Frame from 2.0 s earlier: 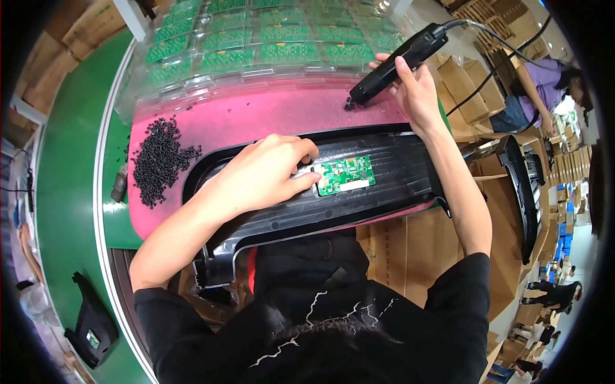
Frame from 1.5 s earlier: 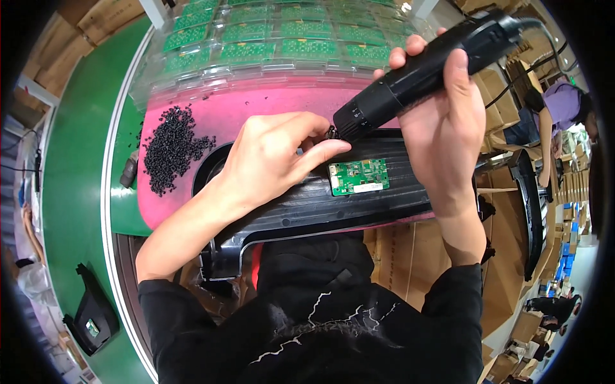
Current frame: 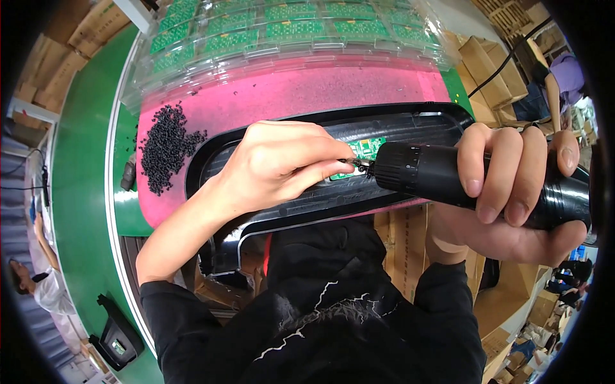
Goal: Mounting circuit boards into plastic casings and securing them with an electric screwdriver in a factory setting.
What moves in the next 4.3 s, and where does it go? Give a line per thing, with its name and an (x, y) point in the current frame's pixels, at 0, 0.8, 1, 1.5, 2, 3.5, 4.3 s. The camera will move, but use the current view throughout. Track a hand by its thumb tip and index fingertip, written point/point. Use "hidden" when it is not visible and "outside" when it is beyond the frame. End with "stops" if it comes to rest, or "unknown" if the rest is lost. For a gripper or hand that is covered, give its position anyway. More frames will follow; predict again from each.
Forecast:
black electric screwdriver: (480, 180) (490, 137) (485, 126) (476, 106) (465, 220) (434, 135) (465, 185)
black plastic casing: (322, 190) (350, 201) (351, 200) (348, 198) (328, 199) stops
green circuit board: (359, 154) (367, 172) stops
left hand: (338, 169)/(344, 154) (332, 185)/(329, 173) (333, 188)/(329, 176) (334, 187)/(334, 174) (344, 193)/(340, 181) (321, 152)/(320, 140) (326, 172)/(335, 167)
right hand: (569, 263)/(567, 165) (495, 121)/(481, 94) (481, 108)/(471, 91) (470, 100)/(438, 78) (568, 272)/(555, 192) (458, 138)/(393, 92) (552, 202)/(472, 117)

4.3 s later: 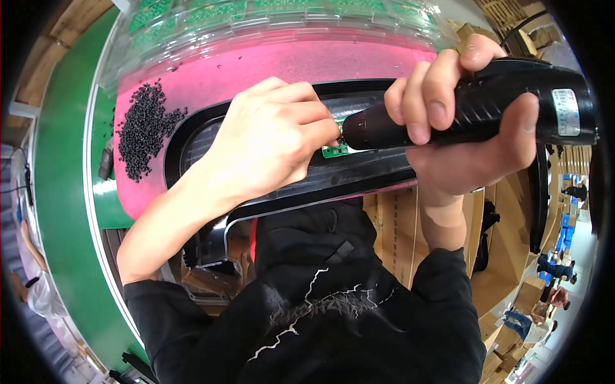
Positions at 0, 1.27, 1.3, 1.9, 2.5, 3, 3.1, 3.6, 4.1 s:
black electric screwdriver: (466, 108) (433, 103) (436, 104) (510, 149) (482, 107) (479, 97) (481, 96) (472, 90) (471, 90)
left hand: (313, 136)/(323, 129) (314, 118)/(306, 110) (310, 123)/(303, 115) (334, 134)/(339, 111) (182, 374)/(170, 369) (398, 131)/(402, 87) (414, 142)/(419, 103) (467, 54)/(458, 32) outside
right hand: (552, 122)/(460, 49) (401, 156)/(359, 71) (411, 148)/(364, 69) (571, 196)/(528, 92) (509, 112)/(461, 72) (504, 106)/(448, 66) (487, 105)/(433, 68) (484, 108)/(428, 65) (487, 95)/(433, 66)

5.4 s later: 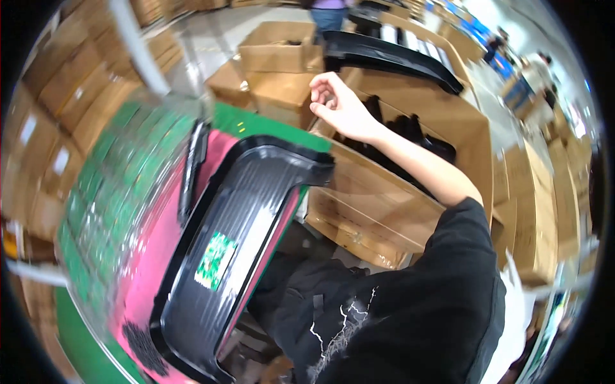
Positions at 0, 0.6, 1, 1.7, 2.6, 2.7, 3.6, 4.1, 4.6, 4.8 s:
black plastic casing: (231, 245) (162, 223) hidden hidden outside stops
green circuit board: (215, 260) (139, 287) hidden hidden outside stops
black plastic casing: (392, 56) (392, 56) (397, 60) (306, 71) (230, 281) (227, 279) (242, 287) stops
green circuit board: hidden hidden hidden hidden (103, 160) (99, 163) (161, 270) (217, 266) (220, 267) (222, 264)
left hand: (160, 376)/(171, 379) (150, 322)/(158, 324) (153, 321)/(160, 321) (148, 349)/(154, 343) (194, 368)/(206, 370) (196, 368)/(206, 370) (178, 318)/(142, 292) (211, 300)/(190, 280) stops
right hand: (316, 109)/(317, 90) (367, 163)/(376, 145) (397, 71)/(402, 61) (308, 112)/(310, 104) (104, 181)/(93, 168) (104, 180)/(90, 169) (174, 302)/(123, 237) (237, 255)/(211, 237) (238, 254)/(209, 241) (237, 254)/(204, 236)

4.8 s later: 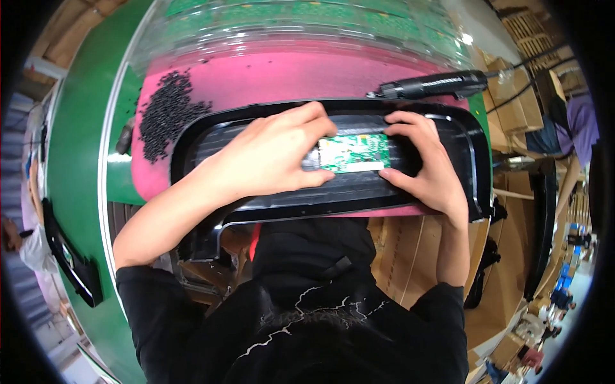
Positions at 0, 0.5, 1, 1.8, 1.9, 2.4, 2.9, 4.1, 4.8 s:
black electric screwdriver: (432, 85) (432, 85) (419, 42) (482, 167) (473, 166) (462, 159) (468, 97) (447, 90) (438, 108)
black plastic casing: (332, 187) (322, 163) (322, 163) (322, 163) (322, 163) (322, 163) (335, 163) (334, 163) (317, 159)
green circuit board: (355, 154) (359, 143) (359, 143) (359, 143) (359, 143) (359, 143) (360, 134) (358, 126) (337, 119)
left hand: (327, 172)/(328, 132) (213, 74)/(209, 58) (198, 101)/(199, 92) (336, 112)/(342, 111) (341, 123)/(346, 114) (341, 120)/(344, 107) (335, 127)/(331, 118) (330, 132)/(326, 124) (325, 115)/(324, 97)
right hand: (389, 172)/(394, 129) (474, 86)/(469, 71) (436, 19)/(420, 10) (567, 259)/(570, 164) (553, 271)/(562, 165) (545, 238)/(543, 142) (517, 92)/(460, 61) (505, 84)/(443, 54) (553, 153)/(480, 49)

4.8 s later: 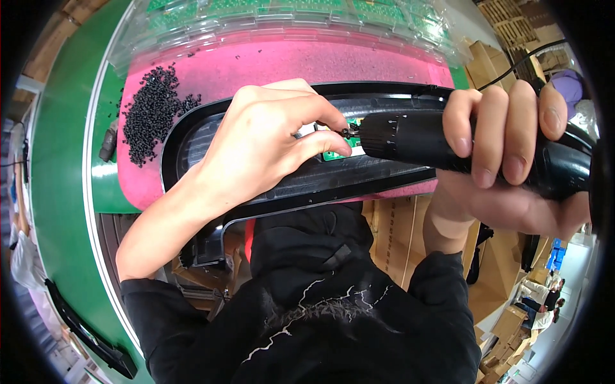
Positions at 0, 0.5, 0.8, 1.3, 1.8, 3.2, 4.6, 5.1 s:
black electric screwdriver: (471, 144) (470, 124) (453, 90) (416, 60) (473, 156) (424, 171) (525, 134) (474, 72)
black plastic casing: (322, 175) (322, 175) (322, 175) (322, 175) (322, 175) (322, 175) (344, 178) (325, 134)
green circuit board: (346, 146) (346, 146) (346, 146) (346, 146) (346, 146) (346, 146) (346, 146) (313, 126)
left hand: (335, 144)/(332, 124) (310, 125)/(318, 115) (296, 116)/(299, 108) (296, 120)/(287, 119) (326, 138)/(332, 123) (308, 133)/(303, 123) (319, 162)/(346, 118) (122, 169)/(120, 160)
right hand: (575, 251)/(555, 136) (580, 205)/(501, 77) (525, 94)/(419, 45) (455, 47)/(351, 39) (585, 240)/(555, 137) (506, 279)/(395, 100) (545, 147)/(472, 91) (498, 55)/(487, 60)

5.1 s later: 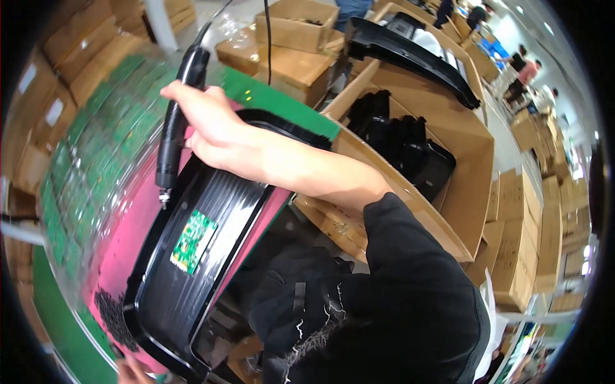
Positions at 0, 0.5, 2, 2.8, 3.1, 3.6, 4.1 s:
black plastic casing: (207, 235) (201, 227) outside stops
green circuit board: (193, 241) (180, 250) outside stops
black plastic casing: (415, 58) (415, 58) (228, 203) (162, 289) (166, 288) (174, 295) (174, 295)
green circuit board: hidden hidden hidden (55, 244) (35, 266) (96, 270) (185, 254)
left hand: (130, 355)/(128, 352) (183, 377)/(164, 362) (146, 371)/(135, 361) (160, 341)/(156, 348) (164, 350)/(161, 356) (131, 307)/(94, 279) (184, 287)/(162, 262)
right hand: (167, 90)/(177, 97) (295, 22)/(308, 3) (274, 207)/(254, 212) (65, 249)/(48, 239) (46, 275)/(24, 246) (103, 282)/(64, 226) (214, 240)/(187, 219)

